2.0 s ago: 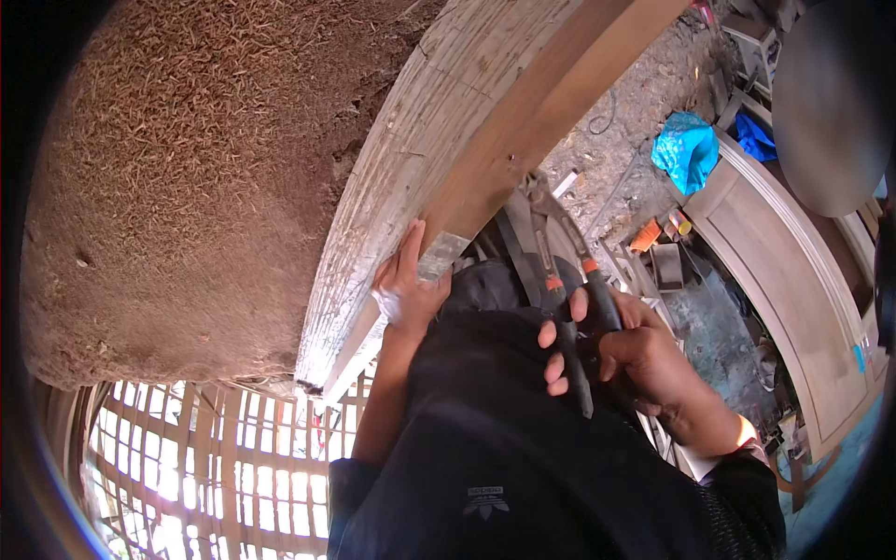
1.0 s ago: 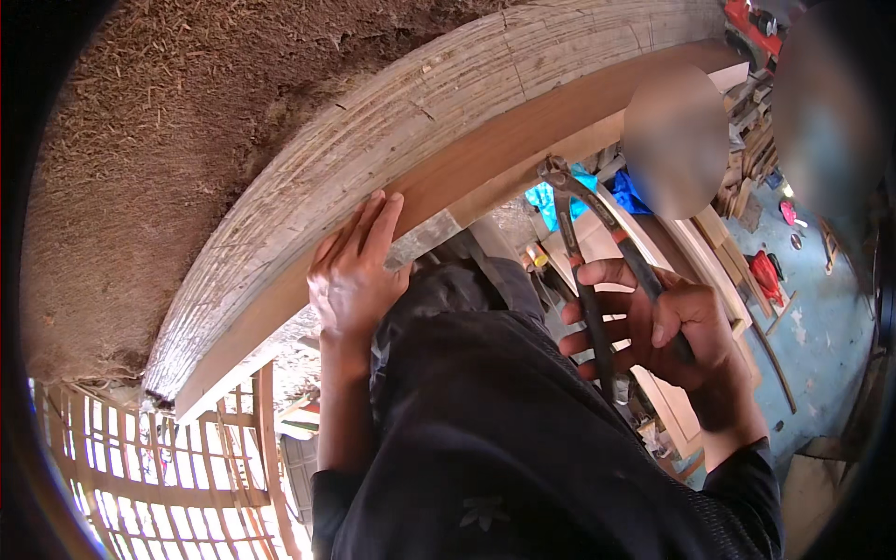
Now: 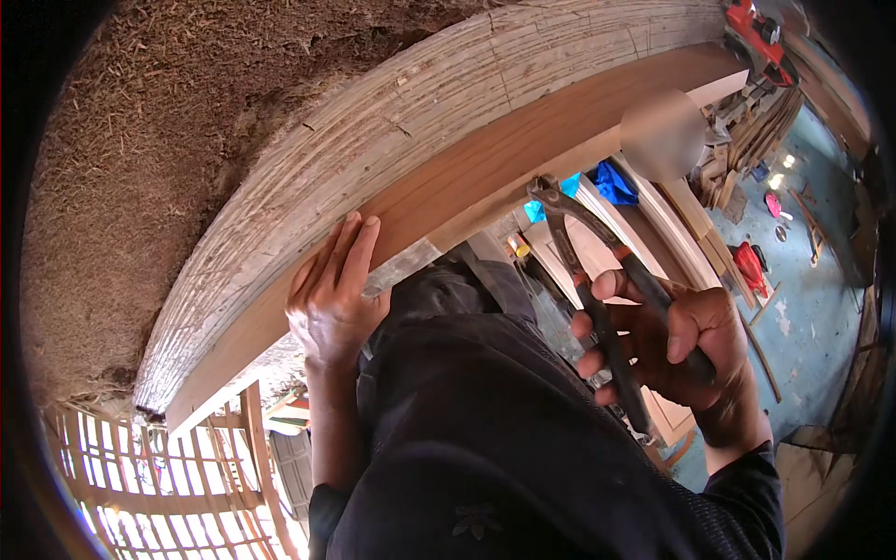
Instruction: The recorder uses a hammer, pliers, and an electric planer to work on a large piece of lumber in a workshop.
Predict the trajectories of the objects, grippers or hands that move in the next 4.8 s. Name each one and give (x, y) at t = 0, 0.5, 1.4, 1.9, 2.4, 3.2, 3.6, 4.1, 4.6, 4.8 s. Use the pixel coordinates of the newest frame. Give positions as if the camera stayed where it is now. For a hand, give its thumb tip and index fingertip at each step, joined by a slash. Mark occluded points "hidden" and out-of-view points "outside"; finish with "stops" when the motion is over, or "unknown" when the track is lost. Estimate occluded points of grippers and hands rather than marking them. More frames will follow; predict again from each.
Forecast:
metal pincers with black and orange handles: (602, 272) (598, 269) (595, 277) (596, 278) (593, 277) (577, 282) (559, 283) (545, 310) (512, 386) (502, 391)
long squared wooden beam: (392, 246) (385, 252) (378, 260) (368, 258) (365, 251) (351, 247) (333, 241) (315, 159) (310, 86) (310, 86)
left hand: (373, 265)/(369, 217) (372, 259)/(370, 218) (371, 272)/(369, 220) (368, 275)/(368, 220) (370, 280)/(368, 217) (368, 275)/(367, 215) (366, 269)/(361, 212) (376, 261)/(367, 203) (473, 416)/(475, 392) (447, 421)/(450, 403)
right hand: (677, 346)/(591, 290) (657, 365)/(607, 292) (640, 378)/(603, 301) (638, 371)/(602, 300) (636, 367)/(585, 293) (610, 367)/(567, 300) (577, 354)/(546, 301) (553, 359)/(545, 334) (539, 401)/(534, 401) (530, 406)/(520, 407)

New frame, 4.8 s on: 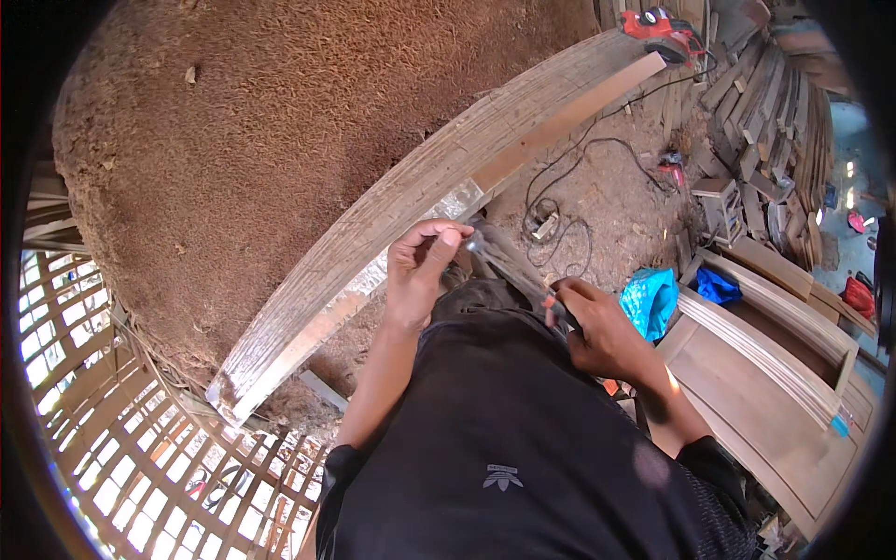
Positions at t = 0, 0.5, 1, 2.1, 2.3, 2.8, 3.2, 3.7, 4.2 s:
metal pincers with black and orange handles: (529, 283) (548, 246) (534, 247) (641, 351) (647, 338) (702, 292) (728, 262) (726, 232) (729, 243)
left hand: (458, 236)/(464, 233) (255, 301)/(260, 290) (368, 248)/(367, 234) (511, 269)/(502, 272) (520, 259)/(508, 259) (714, 157)/(707, 150) (647, 154)/(639, 145) (720, 175)/(709, 167) (722, 192)/(713, 183)
right hand: (573, 324)/(555, 310) (591, 290)/(559, 277) (569, 288)/(543, 275) (635, 369)/(628, 376) (645, 356)/(637, 362) (703, 296)/(698, 295) (729, 261)/(726, 263) (723, 236)/(726, 237) (706, 246)/(705, 249)

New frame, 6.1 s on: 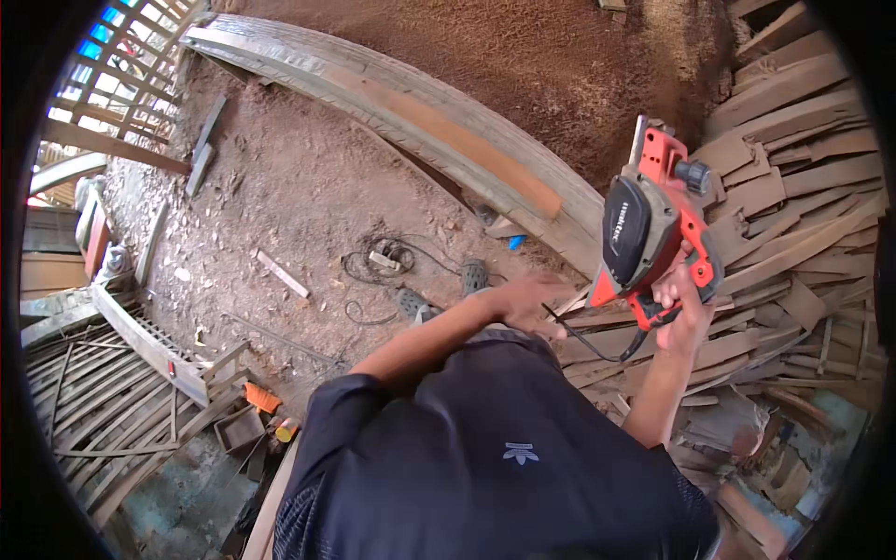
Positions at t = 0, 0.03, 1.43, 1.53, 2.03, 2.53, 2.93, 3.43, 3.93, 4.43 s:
long squared wooden beam: (378, 101) (378, 101) (378, 101) (378, 101) (378, 101) (378, 101) (378, 101) (378, 101) (347, 77) (272, 52)
red electric planer: (655, 224) (660, 221) (532, 177) (519, 165) (440, 121) (376, 84) (333, 63) (558, 105) (641, 231) (618, 230)
left hand: (560, 331)/(573, 292) (558, 334)/(565, 303) (422, 291)/(414, 303) (414, 291)/(407, 303) (380, 293)/(385, 311) (348, 302)/(366, 309) (333, 290)/(352, 298) (472, 254)/(453, 227) (559, 200)/(495, 181) (531, 153)/(399, 88)
right hand: (681, 269)/(683, 250) (686, 269)/(687, 250) (557, 195)/(557, 183) (543, 183)/(542, 171) (450, 122)/(451, 108) (372, 73)/(376, 67) (325, 49)/(335, 48) (577, 104)/(583, 102) (654, 235)/(660, 231) (626, 232)/(630, 223)

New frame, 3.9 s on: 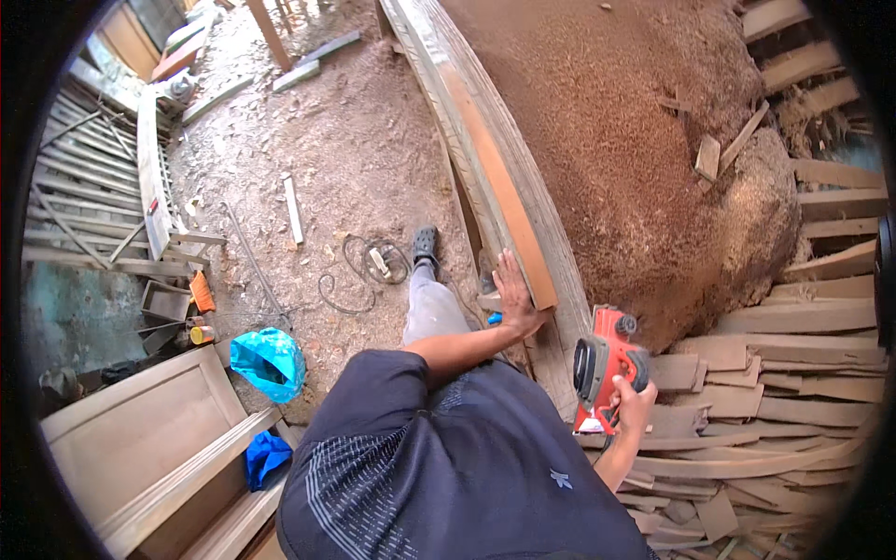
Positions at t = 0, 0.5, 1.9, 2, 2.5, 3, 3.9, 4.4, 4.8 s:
long squared wooden beam: (454, 91) (420, 29) (443, 36) (445, 81) (438, 73) (465, 86) (484, 131) stops
red electric planer: (608, 367) (587, 354) (589, 347) (589, 347) (594, 357) (593, 365) (560, 305) (542, 214) (574, 345)
left hand: (553, 304)/(511, 254) (553, 219)/(490, 108) (572, 227)/(491, 115) (563, 275)/(482, 193) (547, 297)/(515, 255) (552, 305)/(535, 259) (366, 358)/(339, 360) (376, 353)/(354, 352) (369, 355)/(352, 357)
right hand: (617, 377)/(624, 376) (594, 361)/(602, 356) (596, 358)/(603, 345) (596, 359)/(605, 343) (601, 372)/(615, 360) (599, 389)/(613, 375) (573, 333)/(577, 323) (556, 227)/(560, 210) (588, 380)/(593, 372)

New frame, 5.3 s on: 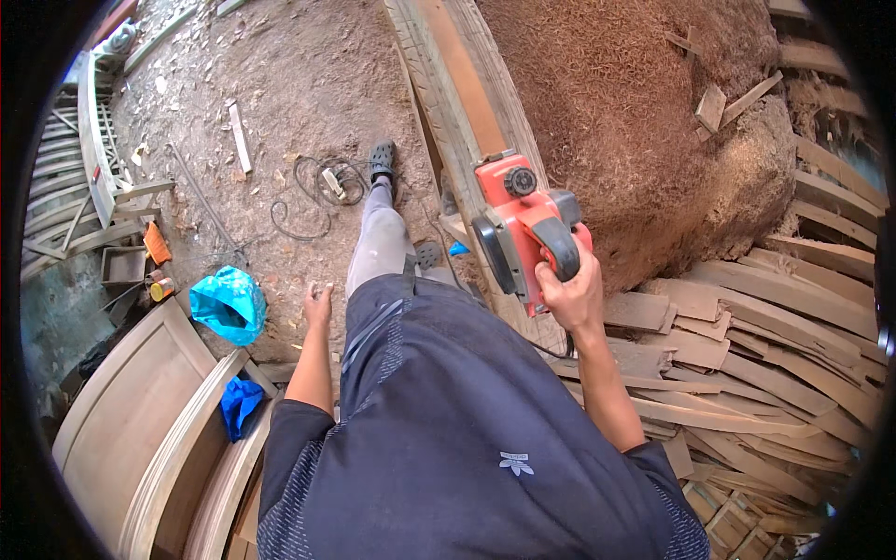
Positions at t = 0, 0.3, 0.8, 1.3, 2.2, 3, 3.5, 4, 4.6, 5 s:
long squared wooden beam: (442, 31) (442, 31) (442, 31) (442, 31) (442, 31) (442, 31) (442, 31) (442, 31) (453, 87) (435, 87)
red electric planer: (528, 228) (513, 187) (468, 83) (590, 262) (545, 302) (509, 176) (459, 62) (600, 259) (561, 334) (556, 316)
left hand: (331, 282)/(316, 280) (333, 285)/(316, 283) (333, 289)/(317, 288) (433, 238)/(416, 196) (445, 258)/(428, 211) (460, 289)/(472, 271) (406, 242)/(413, 236) (511, 268)/(481, 193) (516, 246)/(463, 188) (514, 275)/(426, 168)
right hand: (542, 264)/(550, 251) (529, 209)/(539, 196) (481, 72)/(488, 62) (603, 282)/(612, 268) (555, 339)/(563, 330) (527, 194)/(535, 177) (473, 46)/(479, 46) (614, 282)/(622, 270) (571, 355)/(580, 344) (564, 333)/(573, 313)

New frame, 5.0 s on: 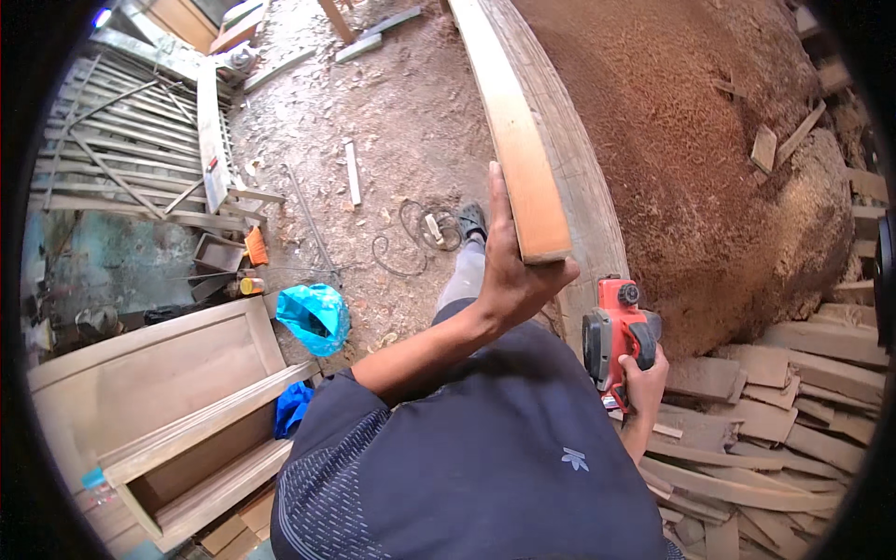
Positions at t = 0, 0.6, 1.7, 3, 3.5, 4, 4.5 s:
long squared wooden beam: (497, 84) outside outside outside (447, 19) (504, 71) (523, 108)
red electric planer: (619, 342) (613, 329) (613, 320) (608, 331) (610, 332) (627, 351) (611, 328)
left hand: (570, 257)/(503, 164) (562, 154)/(487, 37) (606, 66)/outside (527, 71)/(500, 43) (557, 174)/(513, 104) (583, 272)/(548, 218) (528, 284)/(510, 229)
right hand: (625, 358)/(636, 341) (618, 348)/(629, 334) (622, 340)/(629, 327) (605, 351)/(624, 328) (611, 346)/(621, 335) (629, 369)/(636, 362) (617, 366)/(625, 359)

